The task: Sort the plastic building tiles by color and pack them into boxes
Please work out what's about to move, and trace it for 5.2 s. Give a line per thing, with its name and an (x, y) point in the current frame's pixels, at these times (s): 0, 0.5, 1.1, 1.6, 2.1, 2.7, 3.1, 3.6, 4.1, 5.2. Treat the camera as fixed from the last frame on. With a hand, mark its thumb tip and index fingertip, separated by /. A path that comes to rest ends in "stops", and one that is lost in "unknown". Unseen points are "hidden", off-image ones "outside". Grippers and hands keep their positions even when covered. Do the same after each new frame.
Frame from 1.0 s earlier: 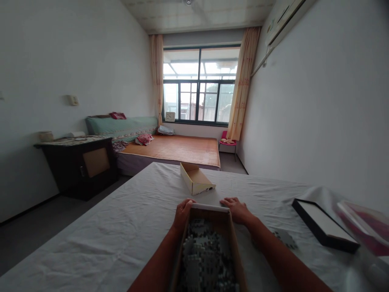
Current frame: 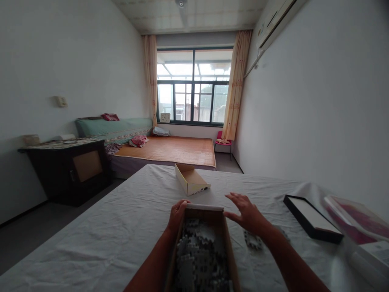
white cardboard box of grey tiles: (201, 251) (202, 252) (201, 254) (202, 254) (202, 256) (207, 259) (213, 259) (218, 244) (216, 255) (200, 281)
yellow cartoon box lid: (191, 179) (191, 179) (191, 179) (191, 179) (191, 179) (191, 179) (191, 179) (187, 179) (216, 208) (210, 252)
grey plastic tile: (253, 241) (253, 231) (253, 221) (242, 220) (245, 203) hidden hidden hidden hidden hidden
grey plastic tile: (283, 235) (283, 235) hidden hidden hidden (264, 238) hidden hidden hidden hidden
right hand: (226, 216)/(225, 199) (239, 221)/(235, 212) (254, 228)/(261, 215) (238, 225)/(239, 213) (236, 211)/(242, 195) (263, 244)/(258, 233) (206, 208)/(203, 198) (190, 183)/(192, 182) (248, 239)/(244, 228) outside/(260, 267)

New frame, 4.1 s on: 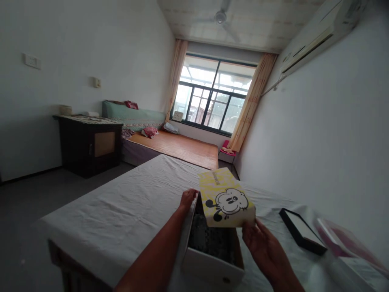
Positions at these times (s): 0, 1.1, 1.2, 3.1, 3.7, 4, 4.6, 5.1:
white cardboard box of grey tiles: (213, 242) (205, 255) (204, 257) (290, 259) (285, 242) stops
yellow cartoon box lid: (225, 199) (223, 231) (222, 230) (311, 242) stops
right hand: (253, 221)/(250, 214) (275, 258)/(259, 240) (269, 249)/(256, 229) (353, 262)/(336, 250) (312, 256)/(302, 238) (231, 220)/(225, 217) (232, 222)/(223, 229) (234, 225)/(224, 229)

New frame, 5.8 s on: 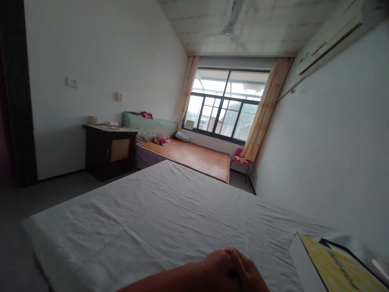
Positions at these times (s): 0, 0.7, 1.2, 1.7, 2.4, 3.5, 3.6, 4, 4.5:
white cardboard box of grey tiles: (305, 268) (305, 268) (305, 268) (305, 268) (305, 268) (305, 268) (305, 268) (305, 268) outside
yellow cartoon box lid: (340, 268) (340, 268) (340, 268) (340, 268) (340, 268) (340, 268) (340, 268) (340, 268) outside
left hand: (239, 285)/(237, 288) (238, 283)/(242, 284) (235, 277)/(242, 283) (241, 288)/(238, 289) outside/(242, 288) unknown
right hand: (232, 253)/(224, 264) (232, 249)/(226, 263) (234, 249)/(227, 259) (235, 254)/(224, 258) (236, 259)/(228, 258) (241, 260)/(233, 252) (265, 285)/(258, 260) unknown

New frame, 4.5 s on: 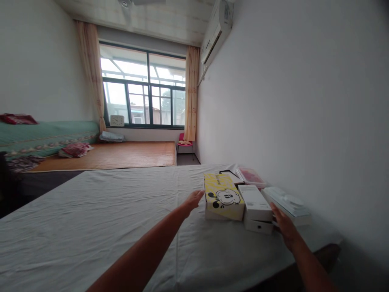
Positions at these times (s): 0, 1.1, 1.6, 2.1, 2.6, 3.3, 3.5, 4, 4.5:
white cardboard box of grey tiles: (218, 211) (102, 236) outside outside stops
yellow cartoon box lid: (223, 195) (110, 209) (5, 255) (7, 236) stops
white rectangular product box: (256, 206) (139, 210) (59, 250) (64, 235) stops
left hand: (205, 190)/(206, 194) (65, 222)/(80, 209) outside outside (133, 224)/(143, 217) (69, 246)/(80, 223) (67, 246)/(78, 224) (129, 223)/(135, 212) (142, 231)/(150, 221)
right hand: (271, 205)/(266, 204) (147, 209)/(151, 206) (63, 242)/(98, 222) (93, 225)/(106, 219) (188, 216)/(188, 212) (191, 224)/(190, 220) (191, 222)/(189, 220) (201, 209)/(197, 205) (226, 185)/(234, 177)

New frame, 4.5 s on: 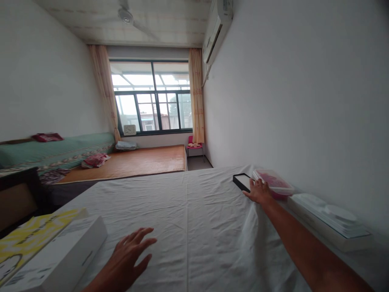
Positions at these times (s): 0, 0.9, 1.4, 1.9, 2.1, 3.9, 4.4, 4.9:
shallow black box with white inside: (244, 182) (243, 184) (222, 184) (203, 183) (195, 183) (74, 203) stops
clear plastic container with pink contents: (274, 183) hidden hidden (243, 183) (210, 182) (103, 199) stops
flat white box with teal stripe: (329, 220) (329, 220) (329, 220) (329, 220) (329, 220) (329, 220) (274, 206) (235, 196)
left hand: (147, 255)/(155, 241) (208, 210)/(210, 205) unknown

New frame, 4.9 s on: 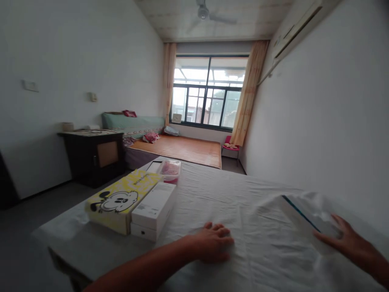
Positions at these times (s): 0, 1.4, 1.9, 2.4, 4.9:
flat white box with teal stripe: (310, 221) (187, 187) stops
left hand: (230, 262)/(236, 244) (220, 222)/(215, 227) (252, 265)/(257, 246) (247, 260)/(253, 249) unknown

